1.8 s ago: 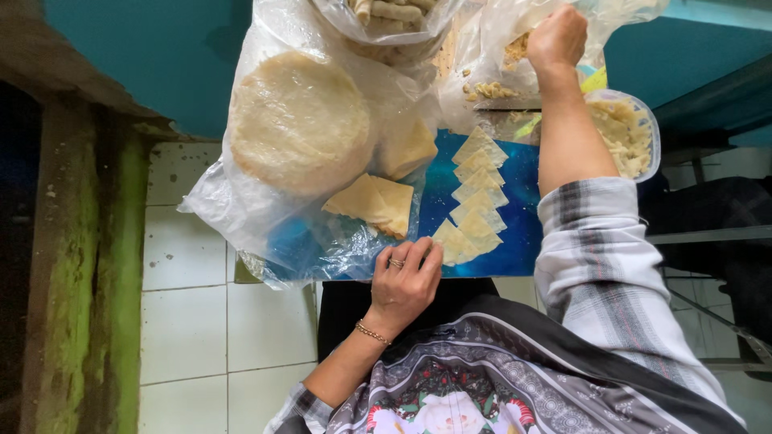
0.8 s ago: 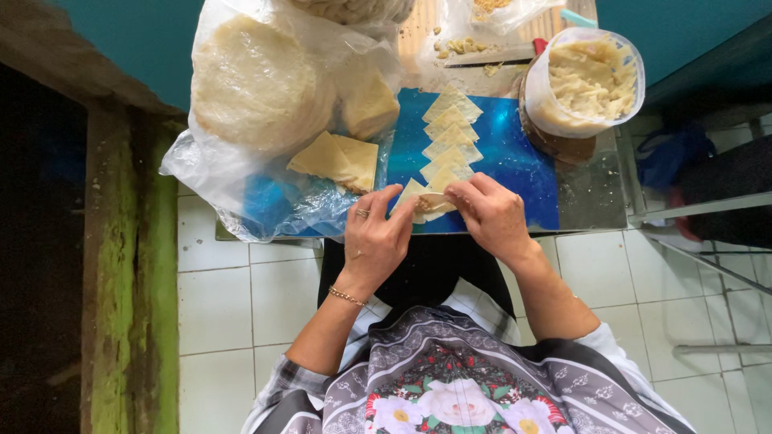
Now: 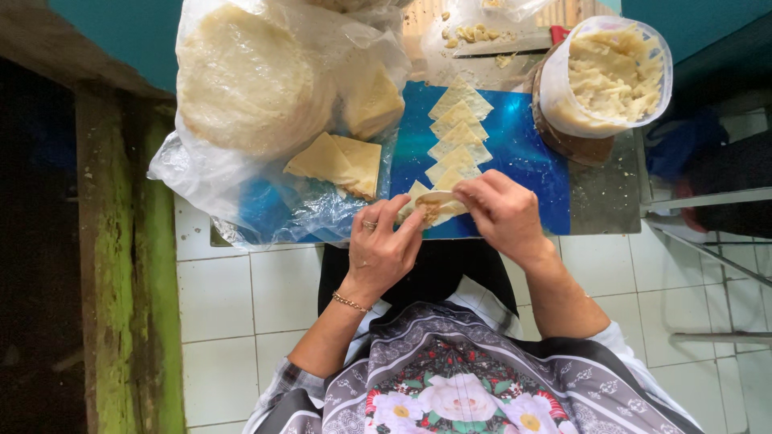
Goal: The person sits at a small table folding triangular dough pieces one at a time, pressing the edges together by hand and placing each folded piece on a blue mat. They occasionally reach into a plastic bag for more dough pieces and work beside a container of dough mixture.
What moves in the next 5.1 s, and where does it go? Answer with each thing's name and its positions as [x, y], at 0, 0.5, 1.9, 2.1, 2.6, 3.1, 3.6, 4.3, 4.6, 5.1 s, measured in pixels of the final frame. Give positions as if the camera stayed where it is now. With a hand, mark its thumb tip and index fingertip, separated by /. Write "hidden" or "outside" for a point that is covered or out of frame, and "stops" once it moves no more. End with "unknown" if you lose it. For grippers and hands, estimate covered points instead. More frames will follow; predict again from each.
small white plastic spoon: [438, 198] [520, 2] hidden hidden hidden hidden hidden hidden hidden hidden
triangular dough wrapper: [423, 205] [423, 205] [422, 209] [422, 207] [416, 208] [420, 225] [418, 225] [421, 222] [417, 221] [419, 208]
left hand: [416, 225]/[421, 207] [418, 226]/[415, 204] [411, 223]/[405, 216] [417, 231]/[413, 216] [409, 223]/[409, 221] [416, 233]/[411, 229] [413, 236]/[412, 234] [414, 228]/[411, 228] [415, 231]/[413, 223] [407, 216]/[413, 204]
right hand: [462, 196]/[461, 189] [551, 24]/[544, 14] [436, 219]/[443, 208] [431, 230]/[433, 210] [426, 226]/[422, 216] [430, 238]/[429, 230] [425, 233]/[433, 225] [423, 231]/[431, 220] [426, 226]/[428, 218] [434, 212]/[425, 205]

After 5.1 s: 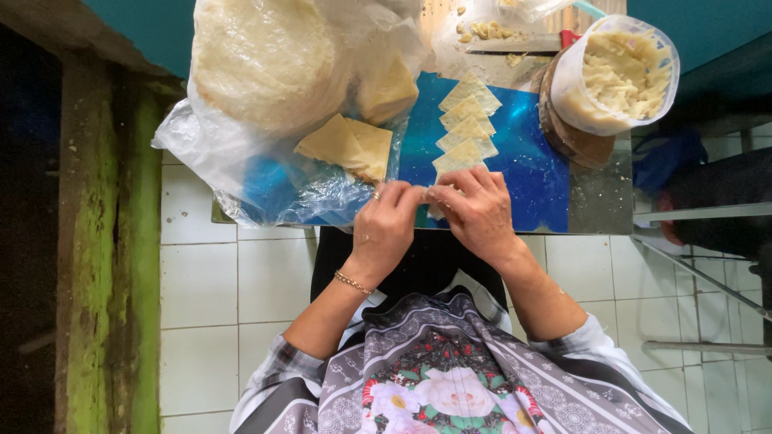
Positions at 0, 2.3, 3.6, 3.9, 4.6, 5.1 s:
small white plastic spoon: hidden hidden [454, 192] [477, 169] outside hidden
triangular dough wrapper: [427, 194] outside hidden hidden hidden hidden
left hand: [412, 203]/[420, 192] [406, 8]/[390, 20] [435, 221]/[444, 199] [435, 226]/[442, 200] [438, 220]/[436, 203] [418, 221]/[414, 208]

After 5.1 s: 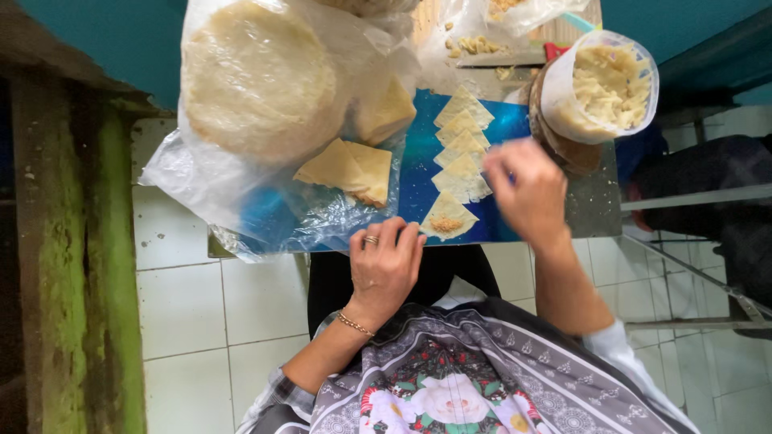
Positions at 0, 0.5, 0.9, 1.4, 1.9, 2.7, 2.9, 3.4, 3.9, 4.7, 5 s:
left hand: [421, 238]/[416, 226] [422, 232]/[417, 230] [434, 239]/[435, 227] [434, 242]/[436, 234] [436, 240]/[437, 234] [439, 240]/[442, 227] [432, 236]/[441, 224] [432, 228]/[438, 222] [436, 226]/[438, 223] [436, 234]/[439, 226] [435, 221]/[433, 221]
right hand: [492, 157]/[494, 156] [463, 220]/[471, 216] [455, 230]/[463, 215] [461, 233]/[469, 212] [463, 221]/[472, 209] [450, 239]/[455, 222] [448, 240]/[453, 221] [445, 237]/[451, 223] [445, 220]/[450, 215] stops

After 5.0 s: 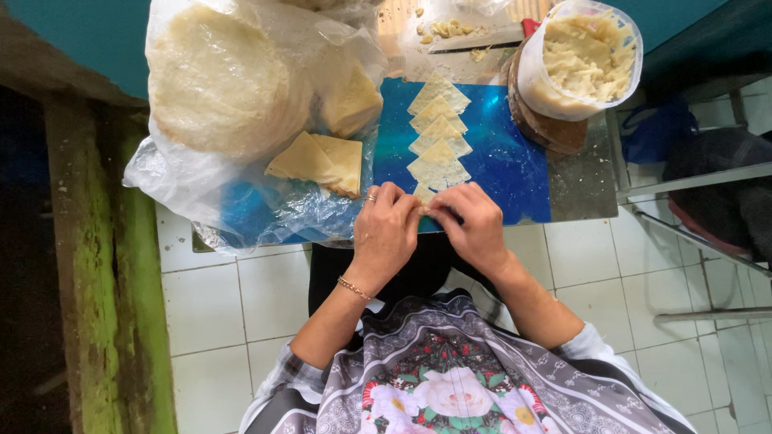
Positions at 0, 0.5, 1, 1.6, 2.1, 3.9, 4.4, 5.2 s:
left hand: [418, 210]/[415, 209] [412, 207]/[417, 198] [416, 221]/[418, 212] [417, 215]/[417, 206] [417, 225]/[416, 219] outside [435, 206]/[430, 173] [434, 207]/[424, 193]
right hand: [432, 209]/[436, 205] [428, 210]/[429, 203] [426, 212]/[431, 207] [428, 212]/[430, 203] [432, 219]/[434, 213] [441, 183]/[442, 164] [451, 184]/[452, 177] outside

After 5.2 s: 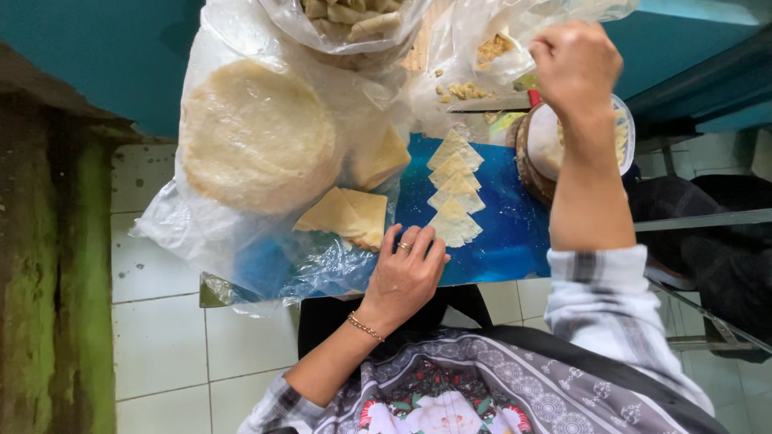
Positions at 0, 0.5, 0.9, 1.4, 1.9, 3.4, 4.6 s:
left hand: [445, 258]/[437, 245] [445, 259]/[435, 248] [439, 256]/[432, 246] [435, 241]/[436, 219] [438, 236]/[437, 213] [438, 228]/[436, 212] [443, 235]/[437, 214]
right hand: [541, 49]/[540, 49] [593, 83]/[590, 78] [573, 181]/[579, 169] [471, 215]/[451, 191] [483, 210]/[465, 188] [444, 160]/[459, 128] [522, 78]/[525, 64]

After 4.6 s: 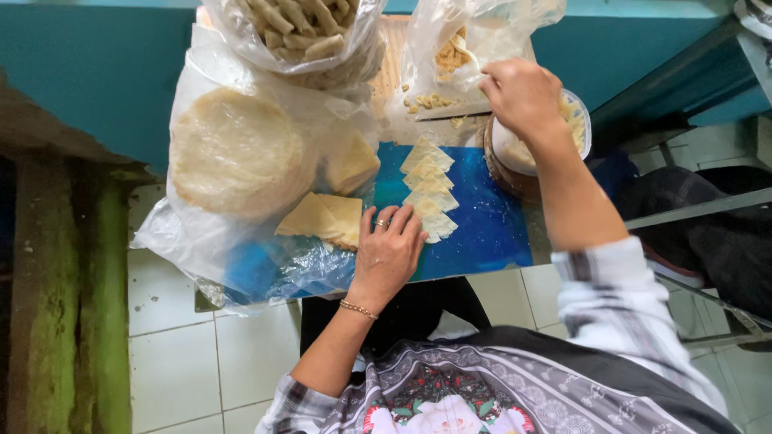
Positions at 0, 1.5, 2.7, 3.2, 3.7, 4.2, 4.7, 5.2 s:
small white plastic spoon: [466, 52] [484, 34] [442, 219] [453, 157] [466, 59] [455, 72] stops
left hand: [425, 236]/[417, 217] [424, 235]/[418, 218] [417, 245]/[427, 223] [410, 243]/[413, 223] [420, 240]/[416, 226] [408, 233]/[403, 233] [407, 231]/[405, 227] [418, 245]/[418, 235]
right hand: [485, 85]/[486, 74] [504, 15]/[504, 25] [457, 219]/[454, 213] [476, 164]/[469, 165] [483, 56]/[480, 57] [458, 221]/[465, 214] [437, 228]/[441, 218] [425, 250]/[428, 227]

